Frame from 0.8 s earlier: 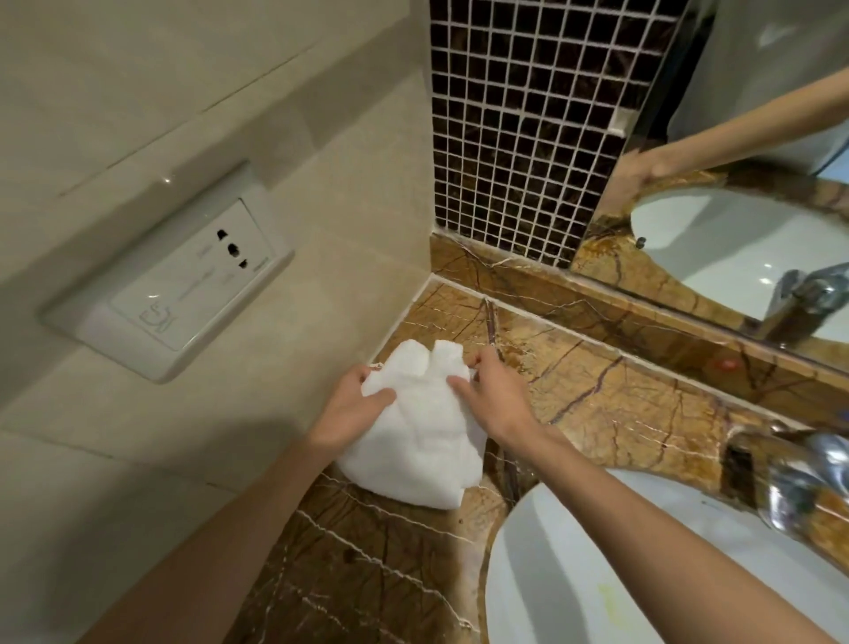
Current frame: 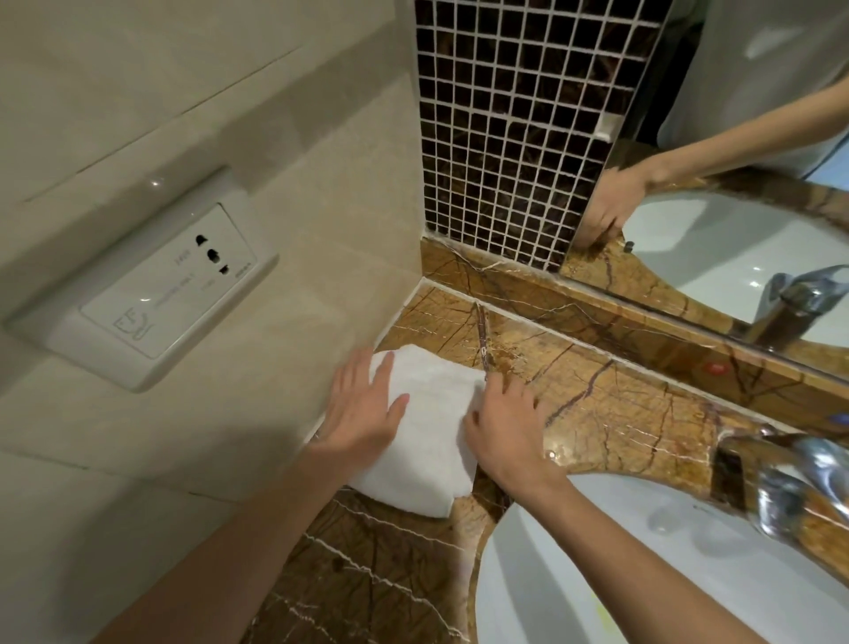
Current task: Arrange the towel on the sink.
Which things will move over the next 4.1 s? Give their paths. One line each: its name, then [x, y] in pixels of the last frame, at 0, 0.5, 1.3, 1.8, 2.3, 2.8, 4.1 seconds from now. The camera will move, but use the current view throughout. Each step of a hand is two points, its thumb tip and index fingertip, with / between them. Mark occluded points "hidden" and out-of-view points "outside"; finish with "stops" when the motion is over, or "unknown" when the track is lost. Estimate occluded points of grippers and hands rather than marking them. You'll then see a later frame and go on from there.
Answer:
white towel: [418, 428] [416, 427] [393, 432] [388, 432] [388, 435] [380, 437] [370, 435]
left hand: [404, 388]/[386, 348] [413, 428]/[402, 384] [420, 481]/[407, 444] [446, 498]/[406, 443] [439, 502]/[413, 441] [417, 462]/[397, 423] [399, 464]/[377, 442]
right hand: [476, 408]/[489, 381] [433, 429]/[442, 386] [463, 410]/[464, 416] [455, 435]/[464, 396] [479, 425]/[480, 408] [421, 433]/[416, 400] [416, 434]/[403, 398]

